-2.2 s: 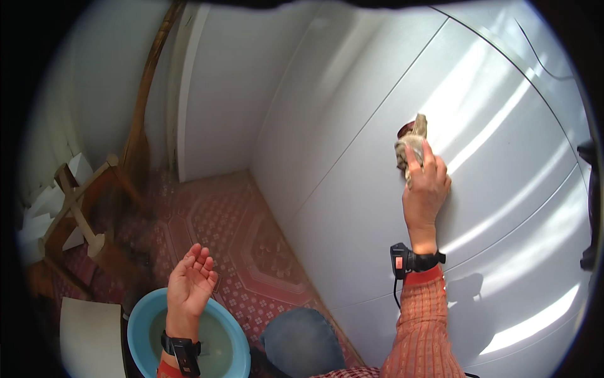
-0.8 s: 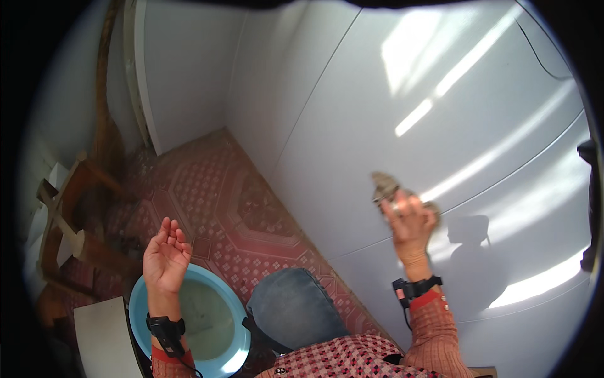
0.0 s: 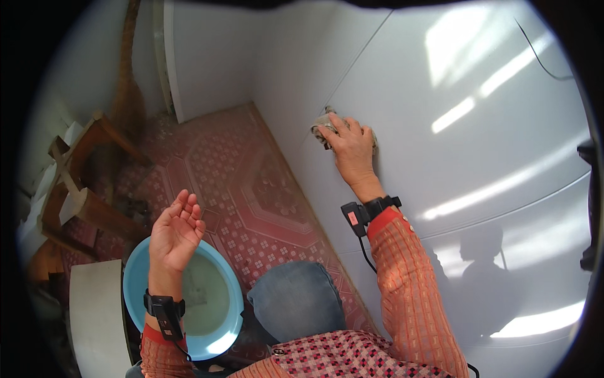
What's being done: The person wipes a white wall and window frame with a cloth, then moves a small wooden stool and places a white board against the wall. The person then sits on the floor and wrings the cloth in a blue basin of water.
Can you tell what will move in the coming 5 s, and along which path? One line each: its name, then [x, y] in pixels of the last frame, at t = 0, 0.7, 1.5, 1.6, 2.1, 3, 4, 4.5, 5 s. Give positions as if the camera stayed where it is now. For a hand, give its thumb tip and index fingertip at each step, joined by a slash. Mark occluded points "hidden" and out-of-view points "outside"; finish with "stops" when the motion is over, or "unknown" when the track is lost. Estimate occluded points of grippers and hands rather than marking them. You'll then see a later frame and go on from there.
beige cleaning cloth: [327, 128] [302, 118] [333, 241] [312, 187] [243, 97] [239, 143] [286, 117] [275, 126] [278, 188]
left hand: [178, 203]/[185, 191] [174, 210]/[180, 200] [172, 204]/[177, 193] [173, 202]/[179, 191] [184, 200]/[195, 183] [114, 197]/[116, 185] [126, 232]/[130, 225] [122, 229]/[126, 224] [138, 240]/[142, 235]
right hand: [338, 150]/[323, 136] [308, 143]/[296, 133] [336, 235]/[325, 228] [322, 191]/[311, 173] [276, 87]/[261, 78] [258, 131]/[247, 127] [294, 76]/[297, 76] [288, 140]/[281, 134] [279, 223]/[276, 202]

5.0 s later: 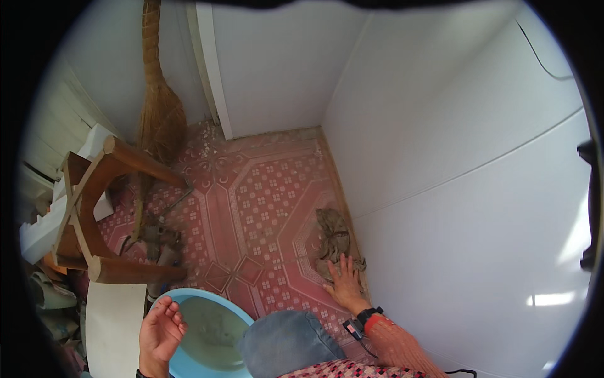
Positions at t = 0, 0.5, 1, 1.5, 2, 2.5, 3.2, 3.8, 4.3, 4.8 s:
beige cleaning cloth: [335, 242] [324, 184] [318, 167] [314, 171] [296, 139] [226, 163] [219, 164] [216, 147] [213, 145] [249, 272]
left hand: [161, 305]/[165, 299] [167, 301]/[171, 294] [159, 302]/[163, 293] [160, 298]/[163, 290] [154, 312]/[156, 304] [140, 320]/[142, 311] [138, 326]/[139, 318] [135, 327]/[135, 319] [128, 330]/[129, 322] [120, 336]/[121, 328]
right hand: [327, 282]/[330, 259] [311, 212]/[316, 191] [306, 196]/[309, 176] [300, 200]/[305, 178] [274, 149]/[283, 136] [240, 184]/[231, 173] [217, 174]/[212, 161] [216, 162]/[210, 147] [214, 165]/[207, 152] [266, 296]/[251, 288]

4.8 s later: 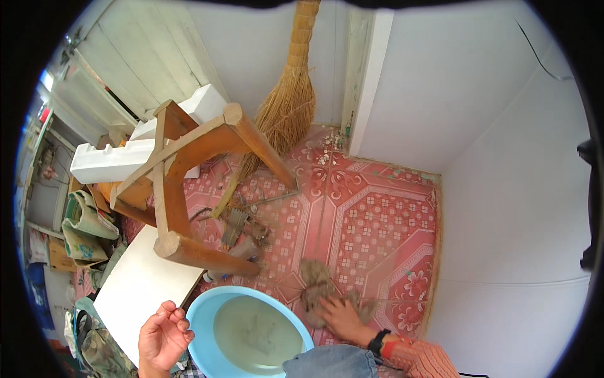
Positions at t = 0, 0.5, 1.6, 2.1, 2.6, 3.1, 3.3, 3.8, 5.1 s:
beige cleaning cloth: [322, 293] [319, 204] [339, 257] [383, 193] [371, 313] [380, 220] [376, 225] [353, 309] [323, 299]
left hand: [162, 313]/[168, 306] [161, 327]/[167, 320] [173, 320]/[179, 315] [167, 306]/[173, 300] [172, 307]/[180, 300] [173, 310]/[181, 305] [170, 313]/[178, 306] [170, 316]/[178, 310] [162, 316]/[169, 310]
right hand: [328, 322]/[317, 309] [321, 226]/[316, 208] [333, 282]/[330, 259] [375, 208]/[383, 189] [364, 327]/[364, 309] [377, 234]/[380, 215] [373, 242]/[374, 224] [355, 318]/[345, 304] [327, 323]/[312, 307]

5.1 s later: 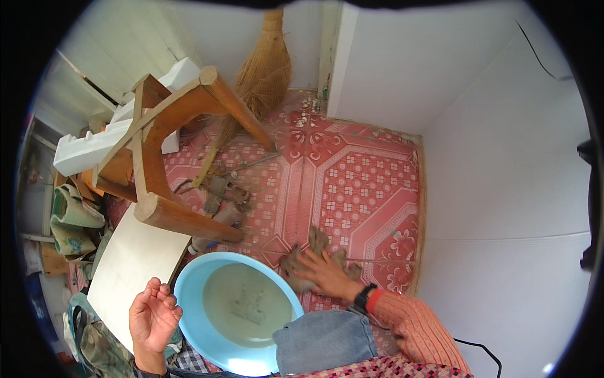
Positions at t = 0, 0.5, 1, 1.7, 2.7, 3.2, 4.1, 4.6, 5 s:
beige cleaning cloth: [310, 263] [375, 268] [400, 186] [390, 326] hidden hidden hidden hidden hidden
wooden cross-frame stool: [147, 137] [147, 137] [147, 137] [147, 137] [153, 134] [167, 127] [142, 106] [184, 71] [324, 97]
left hand: [147, 289]/[153, 281] [154, 283]/[161, 272] [147, 290]/[154, 281] [109, 219]/[114, 208] [121, 176]/[120, 159] [125, 178]/[118, 155] [76, 179]/[75, 155] [67, 183]/[64, 146] [134, 195]/[128, 136]
right hand: [315, 288]/[299, 271] [372, 288]/[368, 268] [391, 199]/[398, 179] [374, 345]/[380, 325] [184, 225]/[180, 184] [235, 97]/[245, 67] [241, 69]/[248, 31] [352, 41]/outside [456, 106]/[457, 61]

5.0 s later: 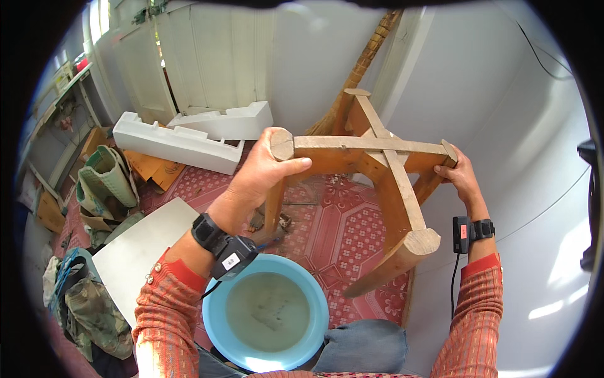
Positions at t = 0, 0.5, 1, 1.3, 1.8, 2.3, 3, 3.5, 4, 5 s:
wooden cross-frame stool: [382, 154] [402, 189] [403, 200] [405, 198] [402, 197] [415, 203] [415, 201] [416, 198] [413, 197] [429, 202]
left hand: [309, 160]/[293, 135] [352, 196]/[337, 174] [362, 213]/[346, 188] [361, 216]/[348, 186] [348, 221]/[347, 190] [379, 243]/[376, 218] [379, 234]/[376, 213] [377, 229]/[377, 208] [376, 231]/[374, 213] [115, 282]/[114, 271]
right hand: [436, 166]/[440, 143] [445, 197]/[449, 178] [441, 202]/[443, 188] [453, 196]/[459, 183] [401, 273]/[429, 258] [430, 265]/[448, 254] [432, 258]/[451, 249] [431, 257]/[450, 246] [430, 257]/[448, 249] [234, 213]/[223, 205]

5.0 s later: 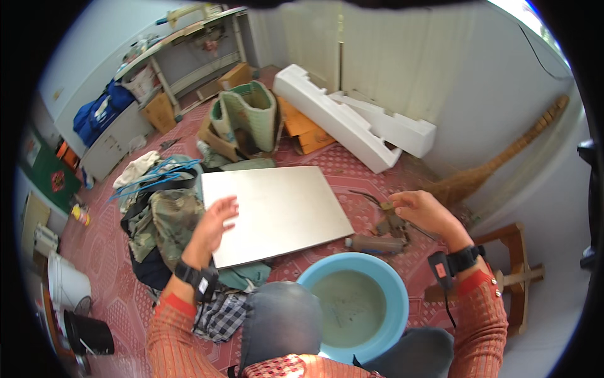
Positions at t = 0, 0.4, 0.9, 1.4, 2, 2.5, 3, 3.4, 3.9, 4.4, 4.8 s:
white rectangular board: [274, 212] [274, 212] [271, 201] [279, 163] [445, 188] [511, 271] [514, 297] [518, 305] [512, 302] stops
left hand: [237, 209]/[237, 199] [218, 265]/[220, 262] [226, 241]/[229, 231] [173, 212]/[189, 198] [267, 94]/[305, 104] [478, 289]/[476, 265] [489, 270]/[491, 258] [497, 275]/[496, 269] [485, 285]/[488, 271] [484, 277]/[486, 268] [484, 277]/[486, 267]
right hand: [399, 212]/[391, 200] [320, 242]/[324, 246] [324, 231]/[322, 232] [426, 195]/[403, 199] [510, 311]/[493, 289] [487, 366]/[492, 348] [482, 376]/[483, 359] [483, 368]/[485, 354] [449, 367]/[463, 355] [458, 357]/[473, 353] [459, 362]/[474, 359]

